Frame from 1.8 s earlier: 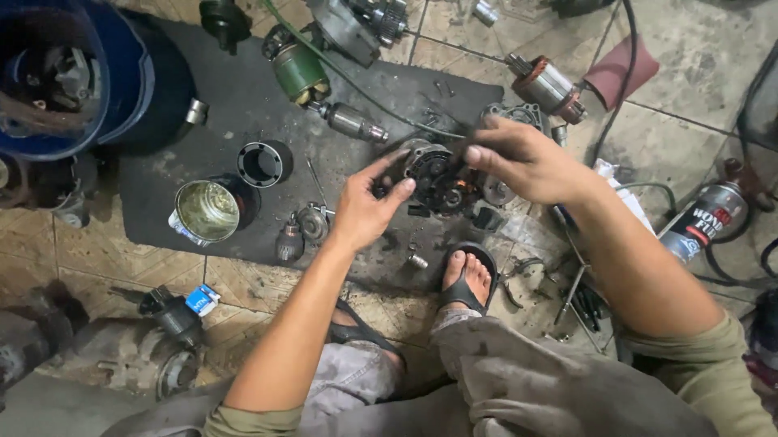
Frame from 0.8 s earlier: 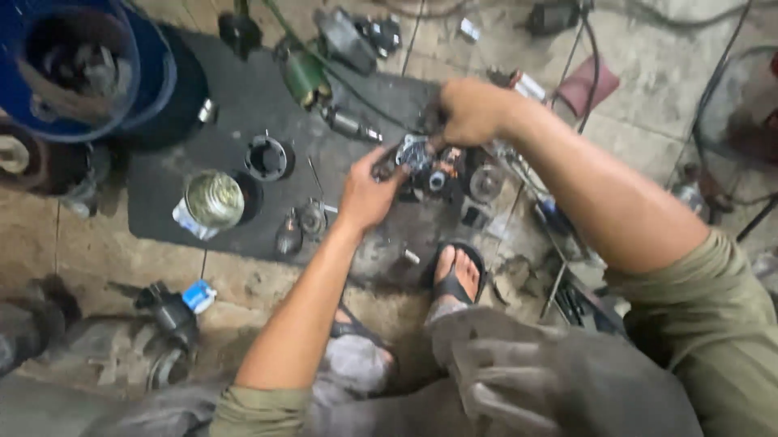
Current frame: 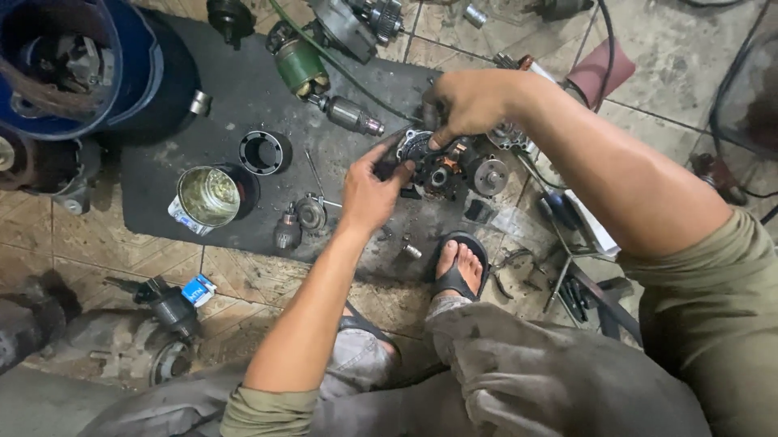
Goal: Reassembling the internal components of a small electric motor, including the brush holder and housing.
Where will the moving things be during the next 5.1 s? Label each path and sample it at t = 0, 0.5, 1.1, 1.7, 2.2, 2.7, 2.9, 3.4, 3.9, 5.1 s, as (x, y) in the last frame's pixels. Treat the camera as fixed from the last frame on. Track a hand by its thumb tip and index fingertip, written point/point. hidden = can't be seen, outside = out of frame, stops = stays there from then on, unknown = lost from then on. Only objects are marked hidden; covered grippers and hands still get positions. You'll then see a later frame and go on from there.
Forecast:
black brush holder with copper leads: (440, 175) (440, 175) (440, 175) (440, 175) (427, 159) (427, 156) (425, 154) (426, 154) (425, 153) (429, 160)
left hand: (415, 162)/(400, 144) (418, 169)/(408, 146) (417, 173)/(417, 156) (399, 166)/(393, 151) (406, 178)/(386, 185) (397, 163)/(391, 145) (403, 157)/(395, 139) (401, 159)/(383, 143) (412, 195)/(418, 166) (444, 364)/(448, 337)
right hand: (432, 145)/(440, 137) (429, 174)/(438, 108) (458, 202)/(483, 125) (504, 166)/(492, 135) (471, 178)/(481, 137) (477, 154)/(475, 136) (467, 148)/(467, 146) (475, 145)/(481, 123) (448, 191)/(449, 159) (567, 206)/(563, 200)

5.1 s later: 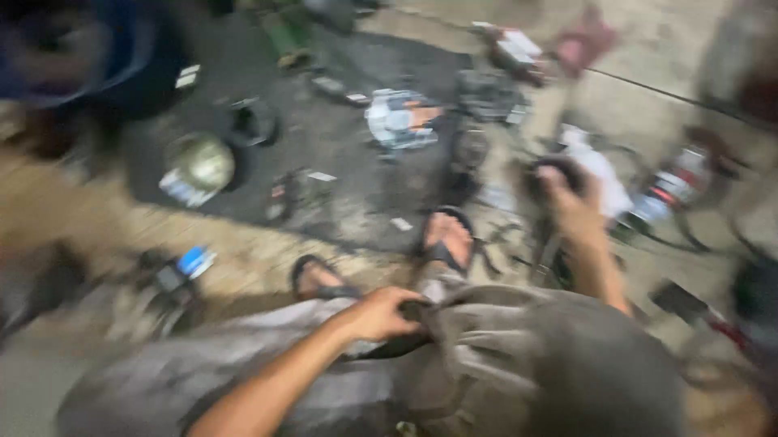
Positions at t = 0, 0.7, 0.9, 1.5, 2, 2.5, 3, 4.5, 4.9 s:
silver motor housing: (395, 119) (395, 119) (395, 119) (395, 119) (395, 119) (406, 129) (408, 130) (411, 137) (411, 137)
small copper-wound armature: (282, 198) (282, 198) (263, 197) (327, 195) (379, 144) (416, 129) stops
left hand: (427, 325)/(433, 302) (299, 216)/(285, 215) (286, 202)/(266, 215) (312, 148)/(359, 166) (315, 131)/(311, 131) (406, 183)/(365, 140) (423, 165)/(384, 109) (273, 130)/(345, 99) (266, 143)/(350, 99)
right hand: (549, 170)/(546, 165) (553, 206)/(550, 198) (575, 189)/(572, 176) (348, 223)/(346, 150) (397, 169)/(397, 114) (436, 150)/(427, 109) (439, 145)/(415, 119) (396, 86)/(404, 62) (371, 186)/(373, 152)

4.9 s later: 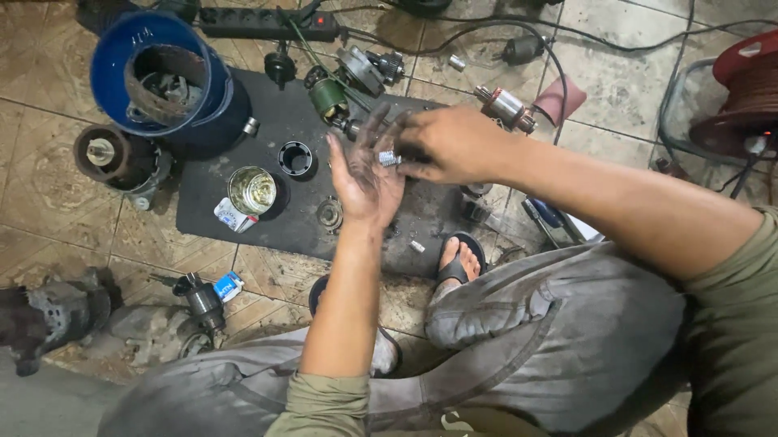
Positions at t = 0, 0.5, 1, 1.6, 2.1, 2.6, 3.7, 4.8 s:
silver motor housing: (423, 153) (423, 153) (423, 153) (423, 153) (419, 136) (422, 136) (423, 126) (427, 152)
small copper-wound armature: (427, 140) (427, 140) (427, 140) (427, 140) (427, 140) (425, 160) (429, 144) (427, 153)
small metal springs: (388, 158) (381, 166) (398, 176) hidden hidden hidden hidden hidden
left hand: (327, 135)/(387, 106) (376, 132)/(385, 132) (403, 137)/(404, 144) (391, 124)/(384, 144) (425, 169)/(411, 116) (425, 179)/(414, 136) (430, 159)/(425, 143) (440, 172)/(414, 144)
right hand: (400, 171)/(400, 149) (412, 130)/(412, 126) (413, 132)/(417, 132) (434, 106)/(433, 100) (447, 116)/(447, 112) (440, 114)/(437, 113) (436, 117)/(433, 118) (431, 133)/(436, 137)

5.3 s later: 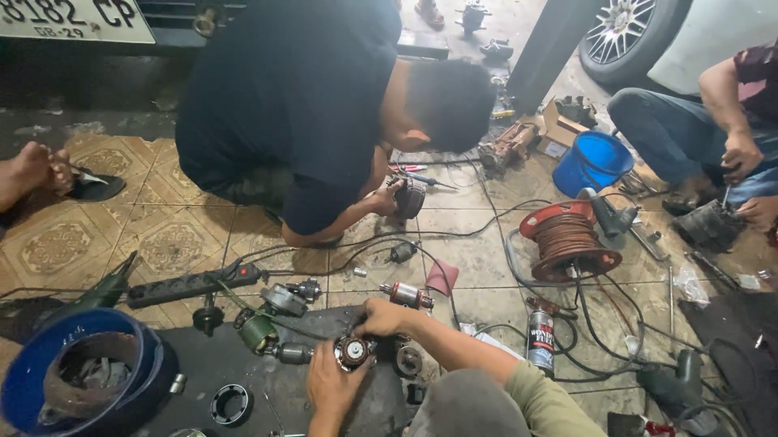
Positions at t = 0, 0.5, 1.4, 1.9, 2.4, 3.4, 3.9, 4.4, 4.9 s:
left hand: (372, 359)/(333, 341) (365, 364)/(330, 344) (366, 379)/(332, 329) (272, 340)/(270, 330) (352, 288)/(341, 278) (217, 332)/(209, 346) (172, 387)/(150, 412) (192, 378)/(167, 405) (193, 385)/(163, 414)
right hand: (353, 335)/(352, 335) (353, 334)/(352, 331) (355, 335)/(354, 335) (380, 332)/(386, 321) (374, 350)/(366, 325) (251, 291)/(216, 183) outside (434, 286)/(478, 279) (423, 390)/(403, 350)

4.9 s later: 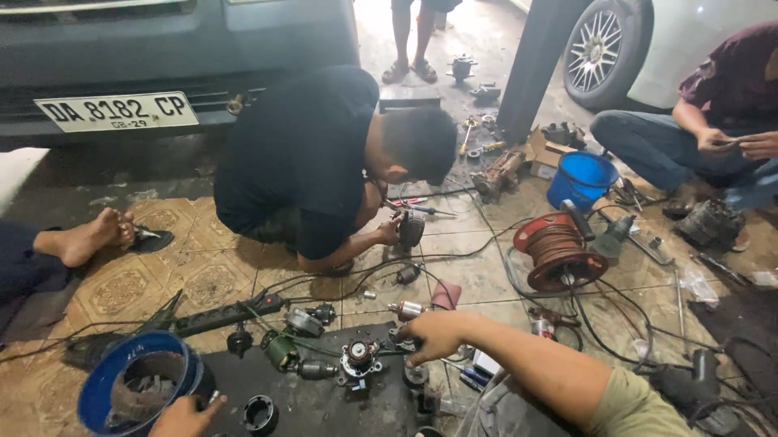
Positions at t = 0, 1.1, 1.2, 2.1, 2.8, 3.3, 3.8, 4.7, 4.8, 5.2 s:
right hand: (406, 366)/(393, 339) (382, 270)/(390, 189) (400, 236)/(414, 154) (406, 248)/(420, 177) (408, 245)/(424, 175) (453, 220)/(467, 154) (472, 299)/(458, 262) (496, 323)/(505, 312) (472, 304)/(482, 289) (414, 340)/(427, 335)

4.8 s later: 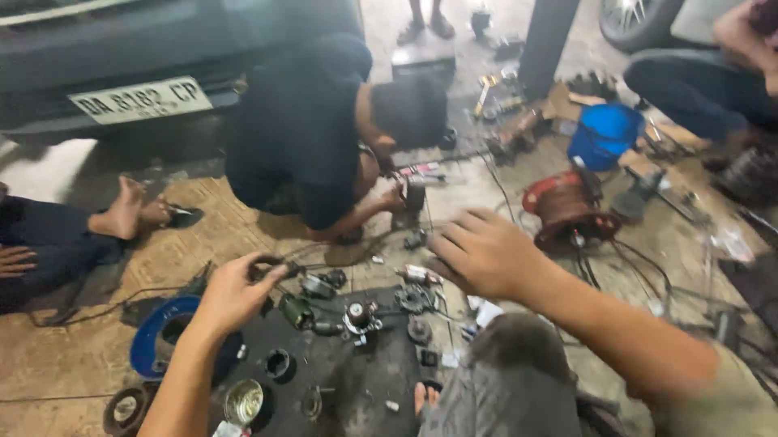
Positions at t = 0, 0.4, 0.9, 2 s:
left hand: (285, 267)/(283, 265) (248, 317)/(241, 319) (244, 339)/(237, 353) (232, 324)/(217, 320)
right hand: (423, 261)/(436, 247) (381, 296)/(398, 292) (397, 318)/(408, 310) (412, 305)/(418, 304)

